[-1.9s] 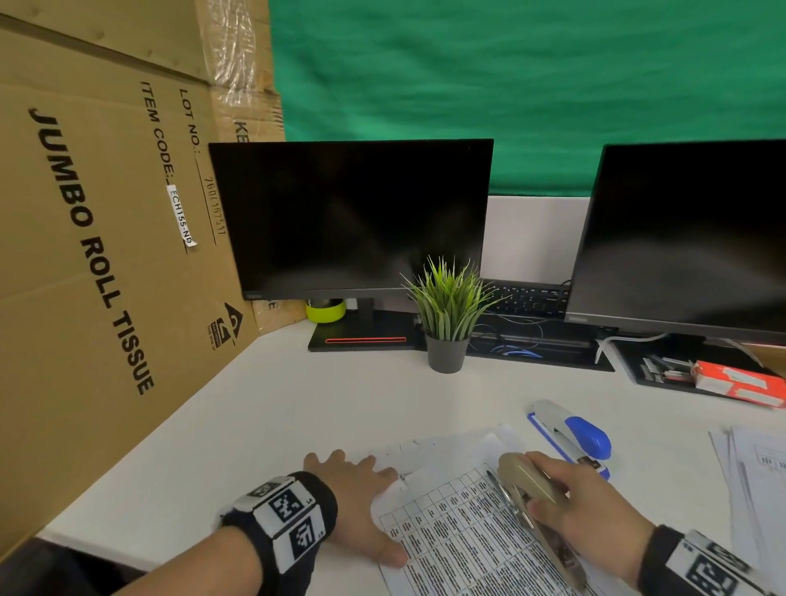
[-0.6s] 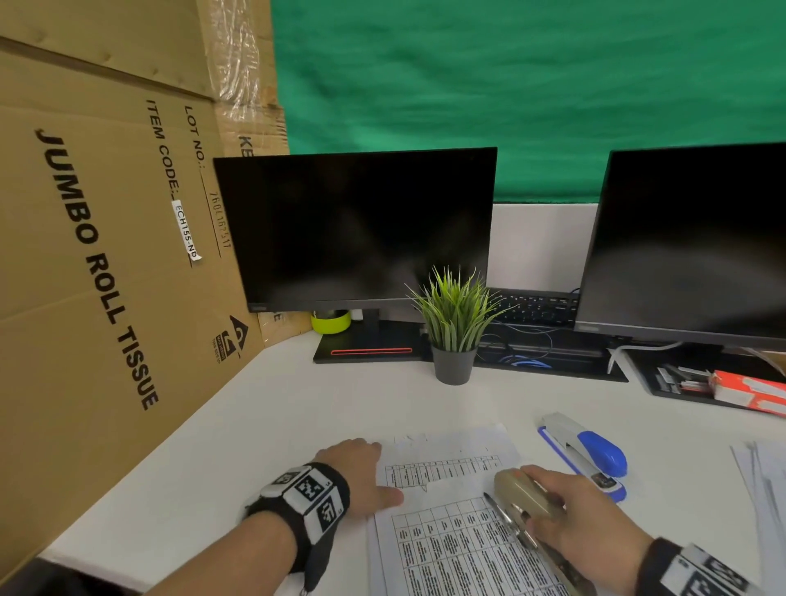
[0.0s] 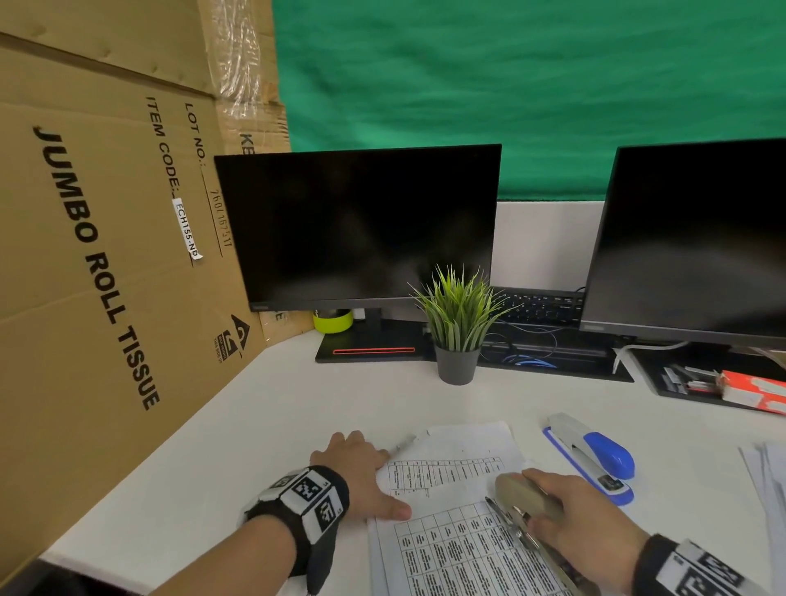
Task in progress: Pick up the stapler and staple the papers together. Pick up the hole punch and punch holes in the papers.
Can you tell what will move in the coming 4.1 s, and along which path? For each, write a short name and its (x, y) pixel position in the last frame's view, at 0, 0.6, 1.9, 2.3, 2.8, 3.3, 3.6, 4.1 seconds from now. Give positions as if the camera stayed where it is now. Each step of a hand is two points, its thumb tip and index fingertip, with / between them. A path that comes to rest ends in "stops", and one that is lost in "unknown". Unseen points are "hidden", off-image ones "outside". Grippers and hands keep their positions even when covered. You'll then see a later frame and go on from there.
beige stapler: (538, 524) (453, 481) (574, 508) (548, 477) (520, 440) (570, 432) stops
blue and white stapler: (591, 456) (591, 456) (591, 456) (591, 456) (591, 456) (632, 394) (644, 397) (533, 554)
set of printed sheets: (467, 555) (455, 570) (463, 577) (463, 577) (463, 577) (471, 564) (480, 568) (454, 591)
set of printed sheets: (452, 465) hidden (409, 481) stops
left hand: (411, 512)/(389, 470) (434, 484)/(412, 443) (243, 473)/(257, 493) (169, 500)/(179, 511) (129, 524)/(154, 524) (419, 583)/(386, 518) (422, 586)/(386, 505) (423, 555)/(407, 507)
right hand: (526, 519)/(506, 481) (451, 500)/(426, 454) (560, 500)/(557, 486) (543, 476)/(531, 455) (502, 417)/(516, 410) (585, 409)/(599, 403) (630, 410)/(636, 419) (520, 580)/(503, 552)

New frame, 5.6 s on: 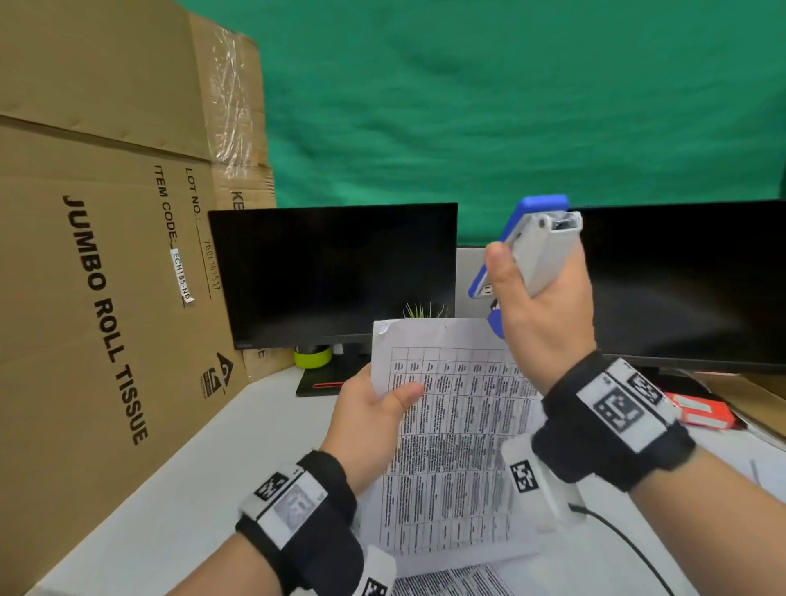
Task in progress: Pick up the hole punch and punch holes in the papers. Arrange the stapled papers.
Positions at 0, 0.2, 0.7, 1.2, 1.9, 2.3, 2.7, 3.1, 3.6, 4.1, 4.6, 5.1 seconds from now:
beige stapler: (523, 449) (523, 449) (523, 449) (523, 449) (523, 449) (523, 449) (523, 449) (523, 449) (523, 449) (523, 449) (528, 428) (558, 420)
blue and white stapler: (526, 256) (516, 259) (576, 280) (768, 401) (468, 485) (501, 397) (539, 379) (519, 267) (546, 315) (558, 452) (573, 440) (587, 429)
set of printed sheets: (454, 442) (469, 458) (476, 462) (696, 508) (751, 498) stops
set of printed sheets: (461, 581) (461, 581) (461, 581) (426, 547) (413, 530) (411, 419) (425, 423) (470, 432) (476, 469) (410, 441) (439, 428) (484, 454)
left hand: (414, 380)/(424, 360) (430, 382)/(441, 363) (421, 392)/(430, 373) (362, 510)/(325, 464) (366, 486)/(360, 457) (362, 356)/(324, 305) (379, 374)/(379, 358) (429, 366)/(432, 353) (430, 413)/(432, 409) (369, 403)/(364, 404) (400, 399)/(403, 397) (437, 417)/(439, 417)
right hand: (494, 245)/(518, 243) (486, 240)/(497, 267) (562, 246)/(557, 272) (724, 366)/(757, 399) (449, 478)/(449, 472) (475, 388)/(477, 381) (504, 364)/(517, 366) (492, 237)/(503, 267) (531, 278)/(533, 309) (550, 417)/(560, 422) (545, 445)/(526, 412) (636, 425)/(656, 396)

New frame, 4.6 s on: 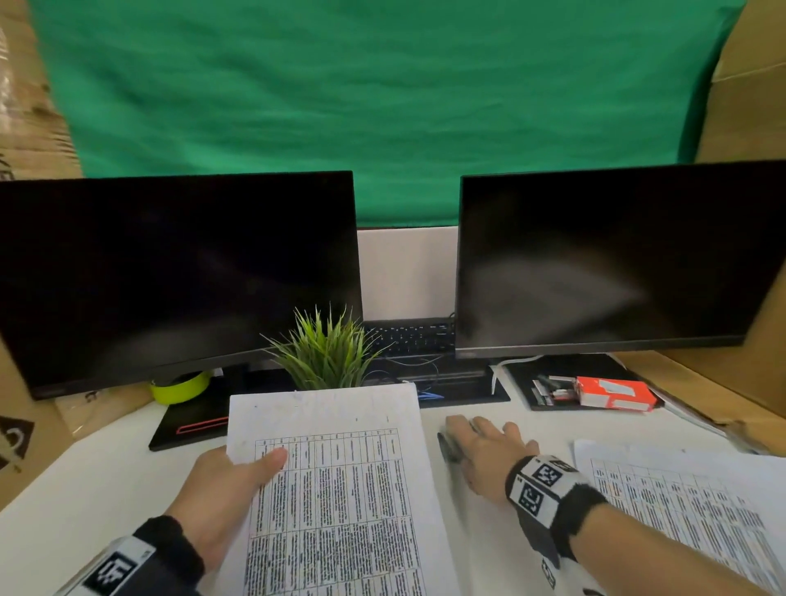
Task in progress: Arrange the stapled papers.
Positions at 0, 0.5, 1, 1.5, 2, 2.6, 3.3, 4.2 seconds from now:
beige stapler: (457, 447) (488, 428) (488, 428) (488, 428) (488, 428) (488, 428) hidden hidden
blue and white stapler: (506, 454) (520, 436) (520, 436) (520, 436) (520, 436) (520, 436) hidden hidden
set of printed sheets: (334, 510) (397, 536) outside outside outside outside outside outside
thick stack of printed papers: (725, 504) (725, 504) outside outside outside outside hidden hidden
left hand: (285, 453)/(289, 448) (338, 473)/(343, 468) (588, 501)/(586, 494) (614, 503)/(591, 497) (635, 501)/(598, 495) (619, 499)/(584, 496) (672, 266)/(581, 224) (392, 499)/(354, 420)
right hand: (477, 468)/(453, 428) (574, 430)/(589, 391) outside outside outside outside outside (547, 457)/(574, 398)

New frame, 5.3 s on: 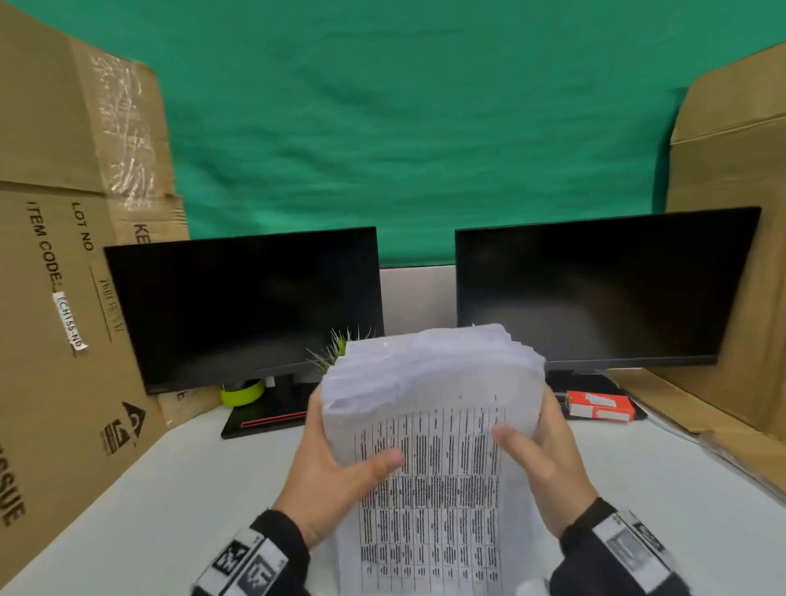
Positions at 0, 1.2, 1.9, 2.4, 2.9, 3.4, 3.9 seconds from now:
set of printed sheets: (430, 485) (422, 499) (419, 491) (425, 490) (429, 559) (429, 558) (427, 540)
thick stack of printed papers: (434, 461) (424, 480) (419, 474) (427, 481) (432, 555) (430, 555) (430, 540)
left hand: (411, 463)/(352, 373) (364, 421)/(351, 385) (370, 424)/(334, 387) (348, 479)/(351, 485) (369, 559)/(351, 578) (365, 491)/(361, 507) (350, 486)/(344, 496)
right hand: (490, 429)/(501, 370) (464, 405)/(477, 378) (481, 444)/(491, 387) (478, 476)/(476, 453) (492, 554)/(515, 571) (493, 514)/(492, 518) (510, 515)/(514, 511)

